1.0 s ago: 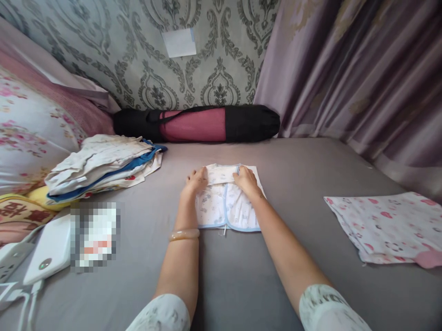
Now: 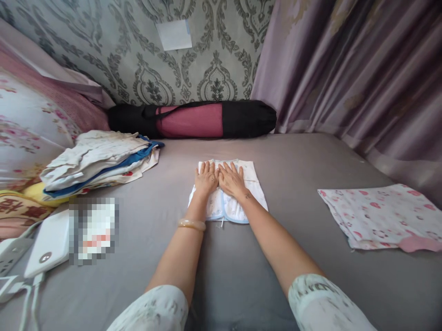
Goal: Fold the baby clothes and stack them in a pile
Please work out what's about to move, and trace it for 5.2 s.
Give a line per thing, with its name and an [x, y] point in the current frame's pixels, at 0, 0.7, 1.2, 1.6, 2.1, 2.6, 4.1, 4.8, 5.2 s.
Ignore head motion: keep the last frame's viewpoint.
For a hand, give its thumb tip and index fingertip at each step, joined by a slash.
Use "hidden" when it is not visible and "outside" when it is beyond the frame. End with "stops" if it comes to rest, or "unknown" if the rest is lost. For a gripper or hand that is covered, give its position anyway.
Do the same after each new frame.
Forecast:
left hand: [218, 171]/[214, 163] [211, 180]/[208, 170] [222, 204]/[220, 189] [208, 223]/[208, 208] [193, 221]/[196, 223] [196, 213]/[201, 210] [192, 199]/[198, 195] [199, 178]/[200, 175] [197, 176]/[198, 178]
right hand: [221, 174]/[218, 166] [238, 179]/[236, 169] [224, 201]/[222, 187] [244, 216]/[239, 203] [266, 223]/[253, 221] [267, 215]/[252, 217] [270, 204]/[248, 195] [256, 175]/[254, 170] [256, 174]/[254, 174]

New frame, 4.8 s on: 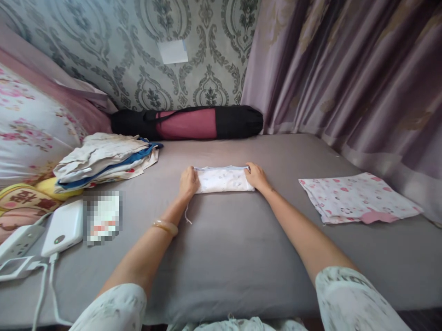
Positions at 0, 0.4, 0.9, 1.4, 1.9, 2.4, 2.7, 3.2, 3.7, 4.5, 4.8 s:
left hand: [195, 173]/[197, 171] [194, 171]/[195, 173] [197, 169]/[193, 167] [218, 179]/[213, 172] [219, 178]/[214, 171] [215, 178]/[210, 171] [211, 179]/[203, 171] [206, 178]/[197, 171] [209, 176]/[205, 167] [207, 178]/[205, 171] [206, 179]/[204, 171]
right hand: [246, 169]/[244, 165] [246, 169]/[245, 169] [248, 166]/[247, 162] [221, 181]/[217, 172] [221, 180]/[217, 172] [222, 179]/[220, 171] [222, 178]/[229, 169] [235, 174]/[242, 167] [231, 172]/[234, 164] [218, 177]/[219, 170] [216, 177]/[218, 169]

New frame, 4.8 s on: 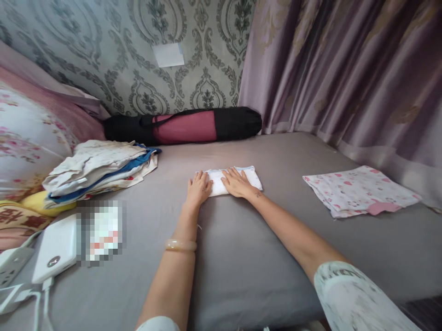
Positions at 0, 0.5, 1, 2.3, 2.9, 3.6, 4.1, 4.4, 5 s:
white baby shirt with blue trim: [227, 181] [227, 181] [227, 181] [227, 181] [227, 180] [226, 182] [224, 181] [224, 180] [224, 156]
left hand: [210, 181]/[207, 173] [200, 178]/[203, 170] [189, 175]/[192, 168] [220, 180]/[220, 174] [222, 183]/[219, 174] [213, 176]/[212, 171] [203, 175]/[204, 173] [204, 174]/[203, 172] [196, 157]/[199, 154]
right hand: [221, 179]/[222, 171] [214, 182]/[214, 173] [207, 182]/[209, 172] [224, 183]/[219, 175] [234, 177]/[232, 170] [239, 174]/[238, 168] [249, 171]/[239, 168] [247, 169]/[241, 167] [256, 156]/[246, 154]

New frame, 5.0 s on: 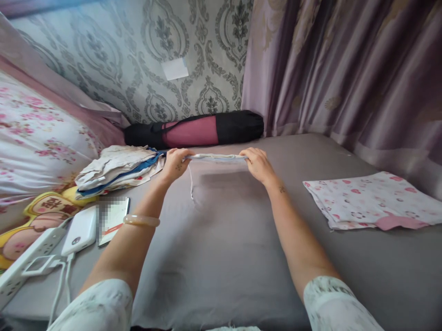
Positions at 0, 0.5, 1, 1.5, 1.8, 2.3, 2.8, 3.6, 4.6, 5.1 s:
white baby shirt with blue trim: [217, 159] [219, 183] stops
left hand: [191, 160]/[194, 157] [188, 198]/[200, 194] [212, 178]/[215, 171] [219, 183]/[218, 175] [219, 181]/[218, 174] [218, 182]/[218, 174] [218, 181]/[214, 174] [212, 179]/[206, 173] [200, 175]/[201, 170] [190, 174]/[193, 169]
right hand: [248, 160]/[239, 158] [251, 189]/[240, 189] [223, 176]/[219, 167] [221, 183]/[219, 174] [222, 182]/[219, 174] unknown

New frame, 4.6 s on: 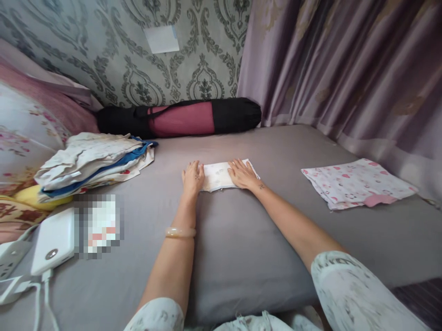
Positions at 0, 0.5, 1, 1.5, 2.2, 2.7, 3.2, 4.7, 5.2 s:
left hand: [202, 166]/[201, 161] [190, 165]/[192, 159] [188, 166]/[190, 159] [188, 167]/[191, 159] [190, 165]/[193, 158] [220, 173]/[217, 166] [224, 172]/[221, 165] [198, 175]/[192, 179] unknown
right hand: [230, 169]/[229, 162] [215, 171]/[215, 163] [207, 170]/[209, 162] [202, 171]/[205, 163] [200, 170]/[200, 161] [224, 174]/[222, 165] [228, 171]/[227, 163] [250, 167]/[254, 170] [247, 171]/[249, 170]

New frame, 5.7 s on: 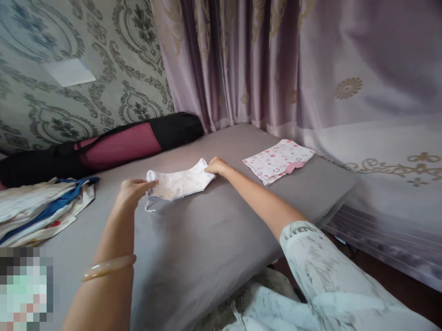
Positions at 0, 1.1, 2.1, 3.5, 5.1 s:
white baby shirt with blue trim: [180, 183] [279, 153] [279, 156] [273, 161] [254, 163]
left hand: [159, 181]/[152, 188] [261, 156]/[258, 160] [266, 163]/[264, 170] [195, 183]/[189, 179] [193, 180]/[189, 177]
right hand: [208, 173]/[209, 172] [296, 138]/[297, 141] [301, 147]/[301, 145] [277, 146]/[278, 142] [202, 170]/[202, 165]

